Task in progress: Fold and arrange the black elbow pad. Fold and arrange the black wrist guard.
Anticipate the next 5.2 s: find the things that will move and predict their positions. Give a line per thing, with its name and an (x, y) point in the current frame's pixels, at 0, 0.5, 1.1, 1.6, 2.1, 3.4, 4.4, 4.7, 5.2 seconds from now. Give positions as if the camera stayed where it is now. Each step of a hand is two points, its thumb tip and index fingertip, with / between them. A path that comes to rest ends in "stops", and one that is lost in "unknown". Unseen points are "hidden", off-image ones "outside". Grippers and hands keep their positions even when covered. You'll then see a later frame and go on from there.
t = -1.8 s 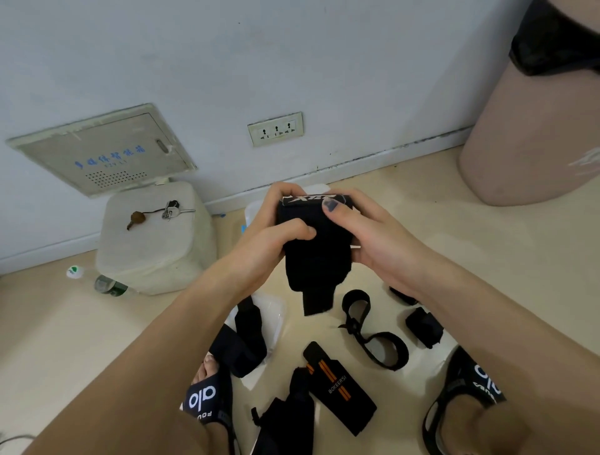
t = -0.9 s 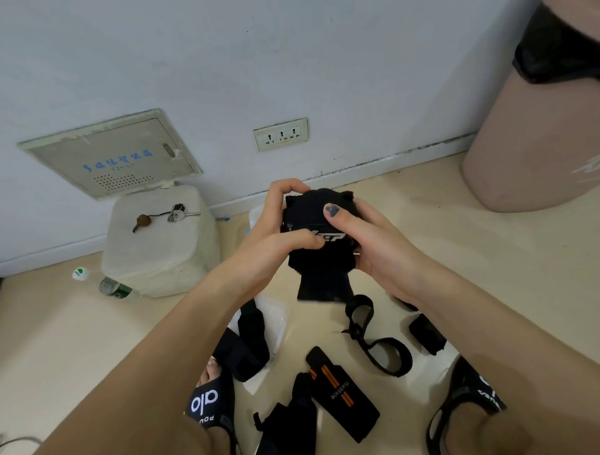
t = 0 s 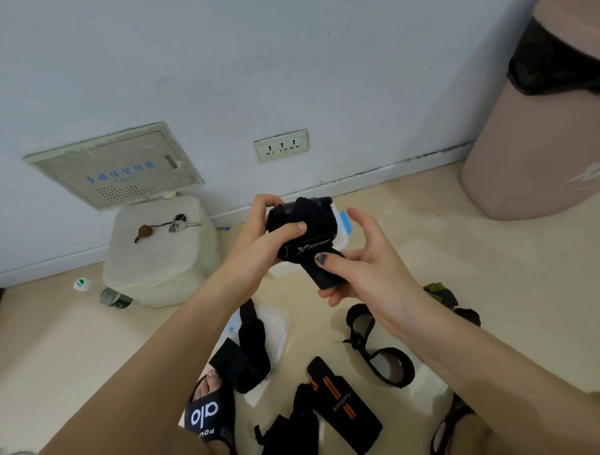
black XTEP elbow pad: (306, 235) (311, 236) (335, 246) (338, 262) (349, 305) (379, 288) (385, 283) stops
left hand: (301, 224)/(291, 207) (314, 234)/(317, 214) (326, 238)/(335, 229) (346, 237)/(342, 240) (356, 273)/(359, 278) (336, 364)/(326, 336) (301, 386)/(297, 350) (273, 389)/(277, 354) (257, 382)/(263, 369)
right hand: (320, 258)/(345, 208) (347, 257)/(320, 229) (337, 210)/(336, 218) (353, 218)/(359, 210) (367, 259)/(360, 253) (378, 299)/(389, 283) (363, 360)/(366, 355) (364, 361)/(365, 356) (360, 364)/(362, 371)

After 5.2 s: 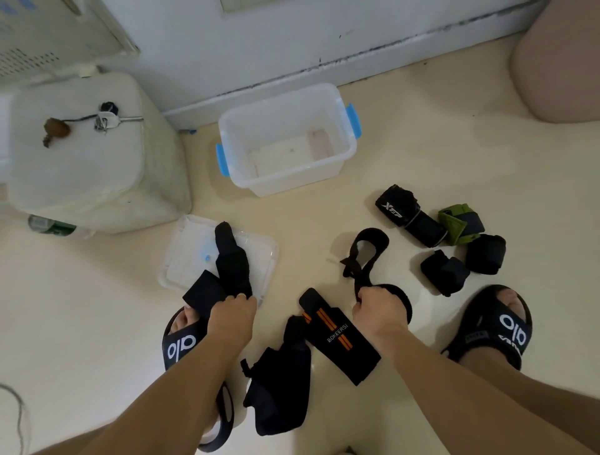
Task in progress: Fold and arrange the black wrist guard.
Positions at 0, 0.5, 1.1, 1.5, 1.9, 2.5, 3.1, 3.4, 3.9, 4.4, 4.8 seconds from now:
black MCYO wrist guard: (225, 280) (257, 296) (287, 258) (281, 265) (280, 307) (276, 302) (279, 293) (282, 303) (299, 227) (321, 186) (300, 165)
black MCYO wrist guard: (280, 383) (280, 383) (280, 383) (280, 383) (280, 383) (280, 383) (283, 379) (302, 360) (400, 329) (443, 242) (438, 227)
black wrist wrap with grey lettering: (373, 272) (365, 293) (378, 253) (364, 250) (378, 265) (371, 283) stops
left hand: (240, 320)/(247, 305) (260, 275)/(251, 282) (272, 250)/(248, 259) (251, 261)/(259, 246) (267, 301)/(282, 295) (295, 345)/(278, 330) (268, 323)/(271, 321) (264, 301)/(291, 288) (290, 228)/(333, 144) (304, 167)/(334, 89) (304, 149)/(328, 53)
right hand: (363, 300)/(365, 308) (375, 291)/(372, 265) (417, 269)/(392, 233) (385, 243)/(383, 210) (387, 272)/(382, 251) (332, 324)/(327, 311) (299, 340)/(294, 335) (322, 323)/(321, 319) (407, 223)/(402, 213) (449, 141)/(429, 124) (434, 123)/(414, 102)

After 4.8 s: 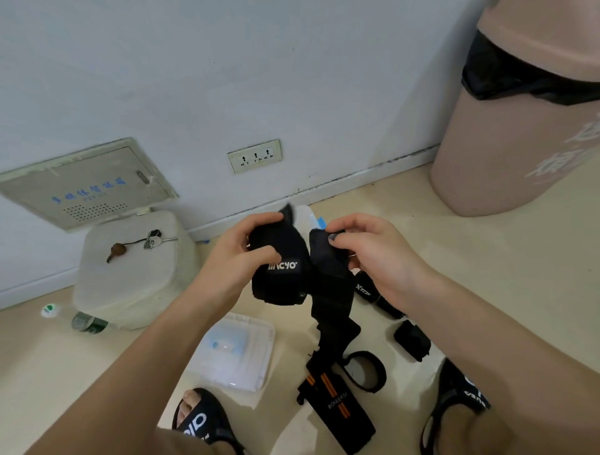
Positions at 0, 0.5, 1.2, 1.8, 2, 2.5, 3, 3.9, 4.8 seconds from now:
black MCYO wrist guard: (281, 263) (280, 289) (277, 264) (281, 282) (288, 269) (293, 281) (285, 273) (285, 274) (262, 211)
black MCYO wrist guard: (331, 286) (330, 300) (321, 306) (329, 294) (326, 283) (312, 281) (328, 265) (313, 272) (283, 302)
left hand: (277, 258)/(285, 220) (279, 259)/(281, 214) (274, 223)/(271, 209) (260, 233)/(272, 229) (287, 231)/(292, 232) (296, 231)/(298, 242) (274, 236)/(283, 223) (291, 226)/(276, 258) (249, 199)/(266, 198)
right hand: (334, 242)/(325, 233) (321, 255)/(309, 240) (308, 285)/(299, 284) (325, 252)/(309, 251) (325, 237)/(318, 237) (313, 237)/(309, 241) (346, 213)/(348, 222) (322, 227)/(319, 226) (277, 279)/(292, 272)

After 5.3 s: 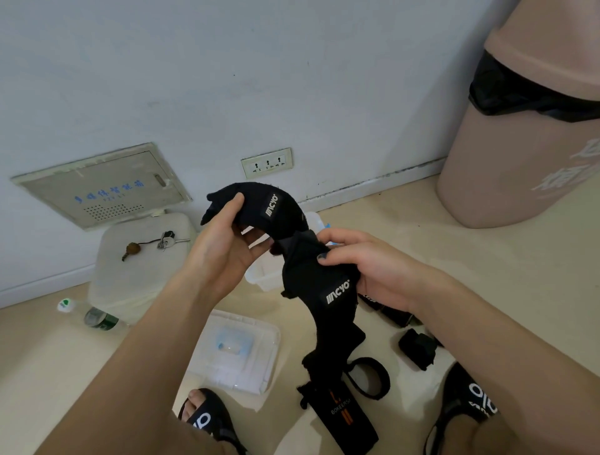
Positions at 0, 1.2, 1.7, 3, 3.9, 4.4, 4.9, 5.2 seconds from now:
black MCYO wrist guard: (264, 208) (287, 239) (296, 252) (298, 275) (293, 282) (302, 274) (299, 271) (302, 268)
black MCYO wrist guard: (325, 291) (324, 272) (341, 270) (334, 287) (321, 279) (313, 283) (309, 278) (309, 277)
left hand: (244, 196)/(260, 196) (277, 223)/(290, 223) (277, 226)/(266, 221) (295, 228)/(302, 228) (289, 231)/(296, 221) (289, 228)/(295, 219) (294, 221)/(292, 217) (290, 213)/(295, 210)
right hand: (320, 262)/(307, 254) (325, 233)/(308, 227) (339, 218)/(331, 223) (326, 242)/(325, 245) (319, 245)/(326, 248) (308, 244)/(300, 245) (304, 252)/(296, 250) (301, 265)/(298, 256)

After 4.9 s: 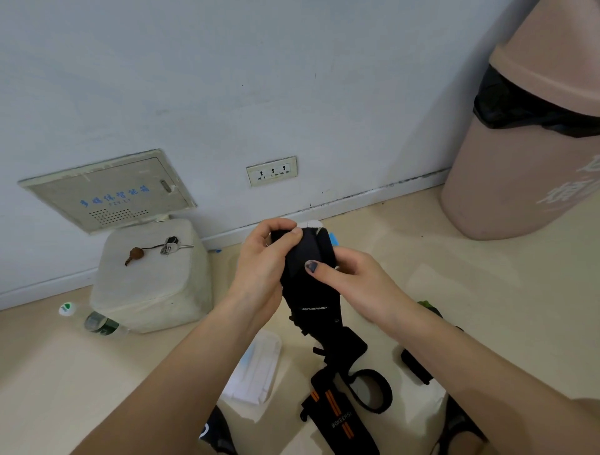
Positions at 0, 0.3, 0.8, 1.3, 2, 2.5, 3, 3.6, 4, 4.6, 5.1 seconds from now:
black MCYO wrist guard: (304, 281) (307, 279) (307, 282) (305, 274) (312, 275) (322, 292) (325, 288) (333, 285) (335, 279) (323, 285) (328, 272)
black MCYO wrist guard: (314, 289) (314, 288) (315, 292) (313, 279) (325, 278) (330, 298) (335, 296) (341, 285) (341, 279) (328, 285) (334, 274)
left hand: (299, 231)/(297, 227) (296, 223)/(301, 220) (290, 225)/(295, 216) (293, 230)/(289, 210) (301, 230)/(301, 207) (318, 261)/(315, 229) (307, 256)/(303, 231) (303, 262)/(326, 250) (312, 247)/(326, 249) (306, 232)/(320, 234) (310, 236)/(321, 239)
right hand: (309, 263)/(301, 260) (306, 276)/(303, 267) (307, 272)/(298, 267) (312, 273)/(308, 261) (327, 266)/(319, 256) (330, 260)/(318, 259) (334, 264)/(330, 255) (338, 247)/(347, 229) (338, 252)/(342, 221) (336, 234)/(338, 231) (330, 238)/(328, 232)

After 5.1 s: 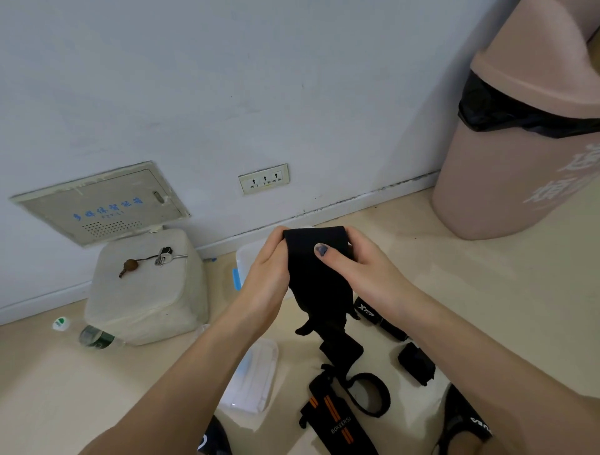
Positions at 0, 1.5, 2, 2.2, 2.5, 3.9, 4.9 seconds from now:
black MCYO wrist guard: (318, 277) (315, 290) (320, 279) (321, 280) (312, 286) (321, 276) (317, 274)
black MCYO wrist guard: (323, 279) (320, 294) (326, 282) (327, 283) (318, 289) (326, 279) (323, 277)
left hand: (299, 243)/(310, 244) (300, 253)/(313, 238) (299, 244)/(310, 237) (306, 240)/(312, 230) (304, 243)/(308, 234) (306, 244)/(313, 233) (306, 244)/(311, 230)
right hand: (318, 244)/(317, 238) (323, 249)/(315, 250) (326, 238)/(322, 233) (329, 238)/(325, 233) (322, 242)/(317, 225) (323, 248)/(320, 235) (324, 235)/(318, 228)

